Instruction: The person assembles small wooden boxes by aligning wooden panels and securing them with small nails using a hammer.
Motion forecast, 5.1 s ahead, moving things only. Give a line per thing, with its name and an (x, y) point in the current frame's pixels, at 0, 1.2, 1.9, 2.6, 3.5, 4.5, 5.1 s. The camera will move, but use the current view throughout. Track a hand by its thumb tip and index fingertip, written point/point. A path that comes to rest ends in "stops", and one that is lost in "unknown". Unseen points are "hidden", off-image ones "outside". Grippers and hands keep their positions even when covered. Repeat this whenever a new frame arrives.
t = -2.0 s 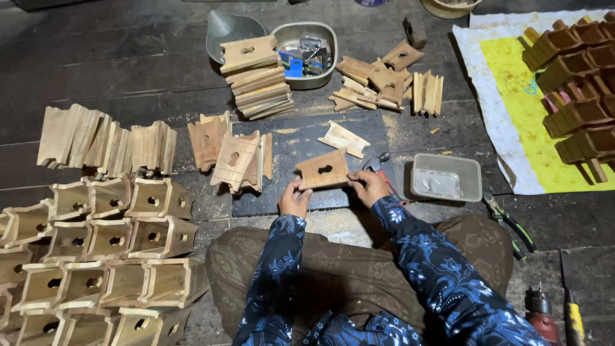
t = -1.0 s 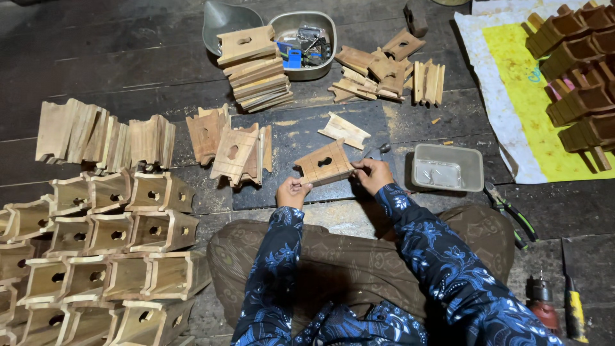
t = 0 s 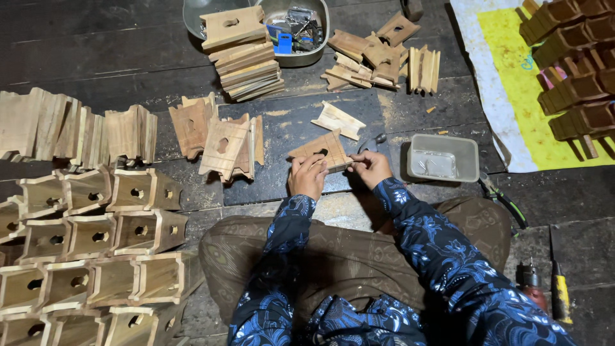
right hand: (351, 164)/(348, 156) (427, 161)/(432, 157) (421, 146)/(423, 145) (346, 157)/(348, 152) (341, 162)/(341, 160) (345, 167)/(339, 151) (383, 169)/(388, 157)

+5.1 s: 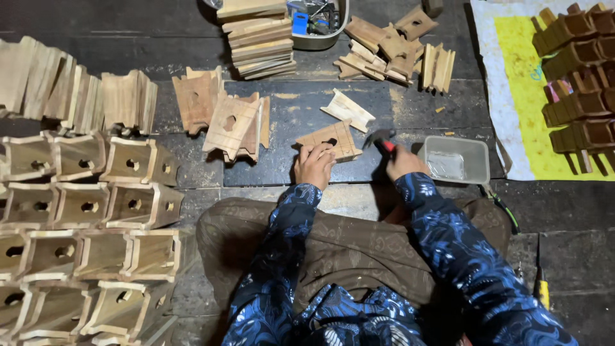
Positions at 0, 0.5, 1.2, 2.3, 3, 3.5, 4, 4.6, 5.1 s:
claw hammer with red and black handle: (386, 146) (366, 157) (375, 150) (362, 162) (374, 152) (371, 158) (374, 163) (373, 200) (373, 200)
left hand: (337, 160)/(332, 159) (334, 160)/(332, 160) (330, 158)/(329, 162) (334, 161)/(330, 160) (331, 158)/(331, 157) (332, 157)/(333, 154) (333, 156)/(335, 152) (313, 158)/(302, 151) (306, 156)/(294, 153)
right hand: (389, 163)/(395, 152) (375, 165)/(369, 158) (386, 166)/(382, 150) (371, 171)/(363, 162) (378, 172)/(372, 160) (372, 175)/(366, 162) (375, 177)/(369, 165) (415, 169)/(416, 162) (431, 155)/(434, 152)

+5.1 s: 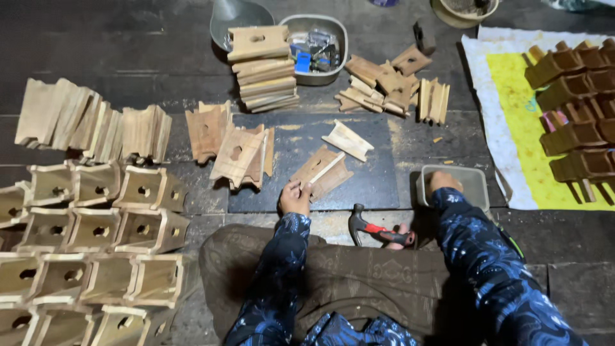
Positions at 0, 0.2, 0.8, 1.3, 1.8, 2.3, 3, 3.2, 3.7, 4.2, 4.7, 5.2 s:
wooden box assembly with keyhole panel: (322, 174) (323, 173) (329, 169) stops
left hand: (310, 183)/(298, 181) (311, 185)/(301, 184) (319, 192)/(309, 190) (319, 195)/(311, 190) (323, 193)/(314, 188) (324, 197)/(316, 193) (325, 197)/(315, 193) (325, 197)/(316, 193) (327, 196)/(317, 193) (326, 196)/(317, 193) stops
right hand: (433, 184)/(435, 180) (431, 187)/(434, 184) (428, 188)/(429, 185) (431, 186)/(430, 179) (391, 170)/(391, 166) (329, 189)/(331, 189) (334, 186)/(326, 181) (335, 189)/(325, 184) (335, 188)/(330, 188) (334, 190)/(325, 179) (329, 189)/(328, 190) (328, 189)/(326, 190)

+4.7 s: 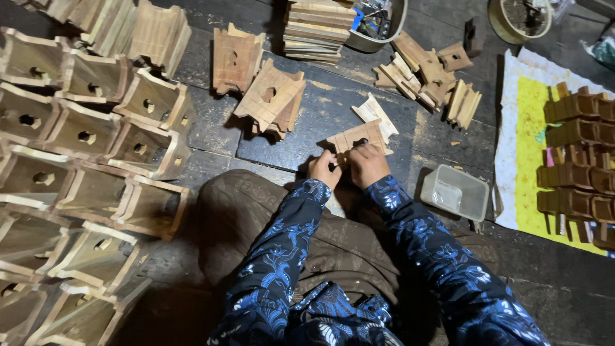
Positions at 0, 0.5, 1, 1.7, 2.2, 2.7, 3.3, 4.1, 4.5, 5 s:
claw hammer with red and black handle: hidden hidden (370, 197) (380, 179) (390, 173) (380, 170) (363, 172) (363, 172) (371, 167) (371, 172)
right hand: (352, 160)/(351, 161) (350, 160)/(348, 161) (370, 201)/(379, 186) (384, 192)/(390, 173) (376, 190)/(393, 168) (375, 187)/(382, 175) (367, 184)/(369, 171) stops

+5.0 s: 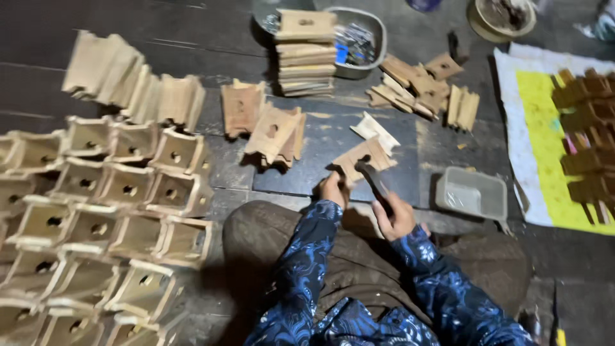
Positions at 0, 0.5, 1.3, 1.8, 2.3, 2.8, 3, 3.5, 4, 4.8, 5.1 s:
claw hammer with red and black handle: (376, 185) (373, 184) (385, 214) stops
clear plastic nail container: (472, 193) (472, 193) (472, 193) (473, 190) (468, 195) (467, 198) (468, 201) (467, 200) (462, 201) (462, 201) (464, 209)
left hand: (348, 183)/(344, 181) (348, 181)/(344, 178) (344, 179)/(332, 178) (350, 183)/(334, 178) (351, 183)/(338, 180) stops
right hand: (371, 198)/(372, 185) (370, 199)/(370, 188) (450, 181)/(453, 174) (448, 190)/(452, 191) (442, 191)/(446, 191) (439, 201)/(440, 198) (439, 207)/(439, 203) (437, 197)/(444, 196) (461, 179)/(461, 176) (514, 166)/(534, 158) (460, 204)/(461, 198)

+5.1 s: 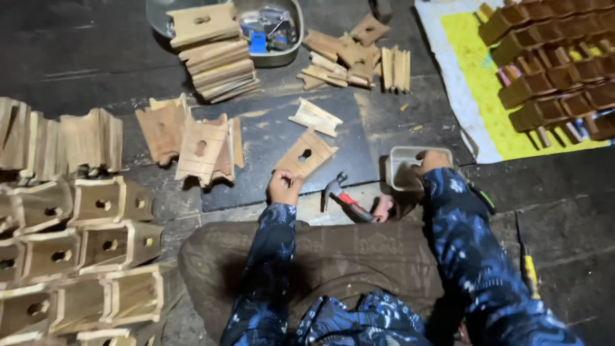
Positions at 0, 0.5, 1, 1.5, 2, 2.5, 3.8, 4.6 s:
right hand: (415, 166)/(415, 159) (402, 169)/(405, 170) (401, 165)/(402, 162) (401, 150)/(399, 147) (527, 87)/(534, 77) (399, 162)/(406, 159) (325, 169)/(319, 167) (322, 172)/(314, 156)

